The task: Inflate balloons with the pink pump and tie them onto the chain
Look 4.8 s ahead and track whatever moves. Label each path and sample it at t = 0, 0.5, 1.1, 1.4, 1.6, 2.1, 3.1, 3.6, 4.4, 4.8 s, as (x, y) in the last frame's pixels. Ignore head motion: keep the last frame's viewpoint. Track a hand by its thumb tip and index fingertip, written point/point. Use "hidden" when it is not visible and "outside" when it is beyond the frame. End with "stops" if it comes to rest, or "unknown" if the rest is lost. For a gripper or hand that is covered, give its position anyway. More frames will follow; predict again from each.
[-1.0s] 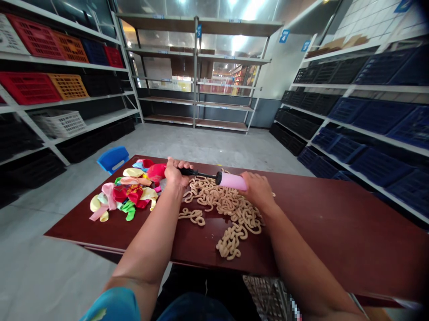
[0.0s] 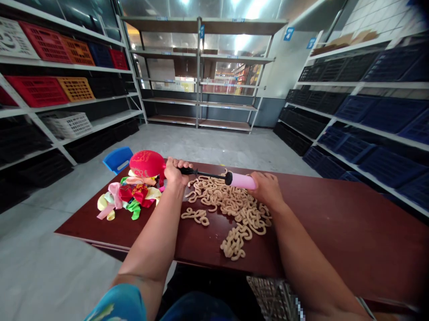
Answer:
pink and black hand pump: (231, 179) (220, 182) (231, 179) (222, 180) (225, 178) (228, 178) (224, 179) (234, 176) (233, 178) (222, 179)
red Hello Kitty balloon: (147, 164) (163, 163) (146, 166) (160, 165) (157, 166) (160, 171) (165, 169) (145, 165) (142, 166) (154, 160)
left hand: (172, 156)/(176, 167) (187, 158)/(190, 172) (172, 156)/(176, 168) (187, 158)/(191, 172) (184, 157)/(189, 170) (184, 161)/(188, 172) (191, 160)/(195, 172) (175, 157)/(177, 167) (175, 158)/(178, 167) (186, 156)/(191, 167)
right hand: (250, 187)/(251, 180) (235, 191)/(239, 184) (249, 187)/(250, 179) (237, 186)/(240, 179) (242, 183)/(243, 175) (245, 183)/(247, 176) (240, 186)/(241, 176) (253, 184)/(254, 174) (252, 185)/(252, 175) (238, 188)/(240, 179)

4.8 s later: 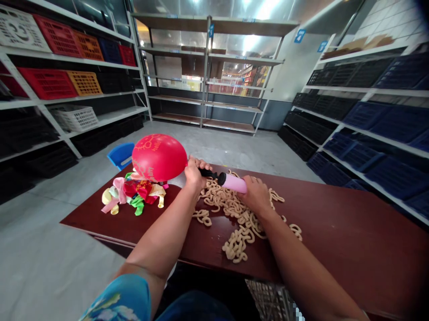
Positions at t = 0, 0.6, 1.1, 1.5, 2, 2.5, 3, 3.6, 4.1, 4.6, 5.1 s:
pink and black hand pump: (227, 180) (244, 172) (235, 173) (236, 174) (236, 173) (232, 174) (242, 175) (233, 175) (235, 175) (267, 188) (275, 197)
red Hello Kitty balloon: (160, 157) (158, 138) (170, 148) (163, 151) (160, 149) (171, 157) (155, 154) (164, 150) (166, 156) (182, 159) (206, 133)
left hand: (192, 154)/(196, 166) (192, 142)/(196, 153) (202, 149)/(206, 161) (195, 149)/(198, 159) (193, 150)/(196, 160) (203, 153)/(205, 164) (189, 150)/(192, 159) (198, 152)/(201, 162) (200, 154)/(202, 164) (213, 159)/(214, 169) (222, 161)/(219, 172)
right hand: (241, 190)/(244, 181) (260, 183)/(262, 176) (250, 186)/(252, 176) (253, 186)/(255, 178) (255, 185)/(255, 173) (247, 186)/(249, 173) (260, 185)/(259, 175) (247, 187)/(249, 173) (246, 187)/(248, 173) (235, 190)/(231, 174) (250, 190)/(261, 179)

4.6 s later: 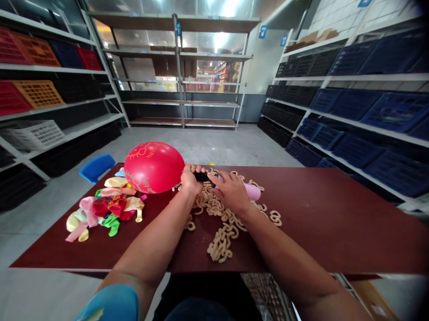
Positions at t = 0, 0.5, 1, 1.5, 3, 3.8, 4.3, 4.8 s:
pink and black hand pump: (233, 185) (250, 189) (250, 196) stops
red Hello Kitty balloon: (155, 167) (177, 136) (206, 143) (263, 144) (197, 129) (232, 146) (227, 145) (235, 144)
short beige chain piece: hidden hidden hidden hidden (228, 178) (235, 170) (233, 162) (196, 165)
left hand: (189, 161)/(191, 171) (199, 162)/(197, 173) (223, 188)/(221, 193) (231, 185)/(226, 193) (199, 157)/(202, 162) (219, 170)/(223, 175) (221, 170)/(223, 177) unknown
right hand: (214, 189)/(209, 174) (231, 185)/(240, 173) (216, 191)/(216, 176) (228, 179)/(223, 177) (229, 176)/(227, 177) (249, 167)/(245, 169) (251, 160)/(247, 161) (196, 162)/(193, 158)

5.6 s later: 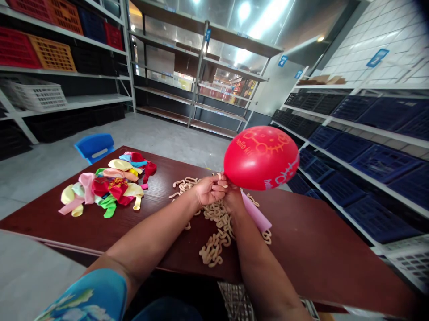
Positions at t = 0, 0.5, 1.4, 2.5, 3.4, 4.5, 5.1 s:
red Hello Kitty balloon: (261, 158) (225, 160) (225, 160) (229, 148) (226, 151) (223, 156) (222, 144)
short beige chain piece: (222, 178) (216, 177) (220, 180) (223, 179) (227, 186) (225, 173) (215, 166)
left hand: (225, 178)/(221, 179) (217, 173)/(216, 183) (219, 177)/(219, 186) (221, 177)/(222, 183) (226, 182)/(226, 188) (223, 171)/(221, 177) (218, 162)/(213, 166)
right hand: (221, 180)/(220, 178) (221, 179)/(220, 182) (222, 182)/(221, 181) (229, 179)/(226, 177) (234, 178)/(232, 179) (232, 179)/(231, 175) (227, 180)/(227, 176)

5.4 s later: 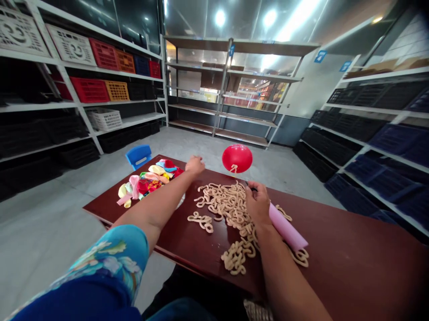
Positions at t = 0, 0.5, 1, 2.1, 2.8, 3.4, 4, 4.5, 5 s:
pink and black hand pump: (278, 218) (278, 218) (278, 218) (278, 218) (269, 211) (249, 212) (247, 213) (243, 209) (240, 208)
plain red balloon: (170, 164) (170, 163) (183, 153) (239, 190) (210, 181) (202, 181) (203, 182) (215, 186) (195, 183)
left hand: (203, 163)/(202, 160) (171, 165)/(169, 164) (184, 148)/(183, 149) (245, 205)/(245, 201) (213, 171)/(219, 174) (211, 174)/(214, 173) (216, 175)/(218, 176) (217, 172)/(220, 176) (201, 167)/(205, 177)
right hand: (248, 188)/(249, 184) (246, 189)/(245, 185) (244, 188)/(243, 185) (240, 192)/(238, 187) (266, 211)/(276, 205) (260, 232)/(260, 209) (258, 232)/(259, 210) (252, 225)/(254, 203) (253, 225)/(257, 208)

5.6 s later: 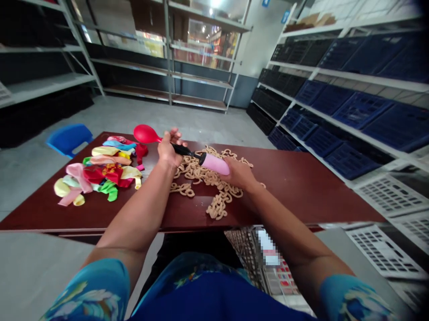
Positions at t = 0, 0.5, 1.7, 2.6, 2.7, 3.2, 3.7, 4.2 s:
plain red balloon: (145, 134) (138, 136) (117, 131) (109, 125) (118, 127) (116, 128) (126, 128) (105, 129)
left hand: (168, 131)/(175, 130) (167, 136)/(165, 132) (154, 136)/(148, 129) (152, 134)/(147, 136) (160, 135)/(155, 138) (160, 134)/(156, 137) (168, 137)/(163, 141) (154, 134)/(149, 136)
right hand: (220, 174)/(223, 163) (218, 170)/(219, 162) (227, 166)/(228, 157) (226, 166)/(228, 157) (224, 167)/(226, 159) (223, 166)/(225, 156) (221, 168)/(224, 159) (230, 164)/(232, 155)

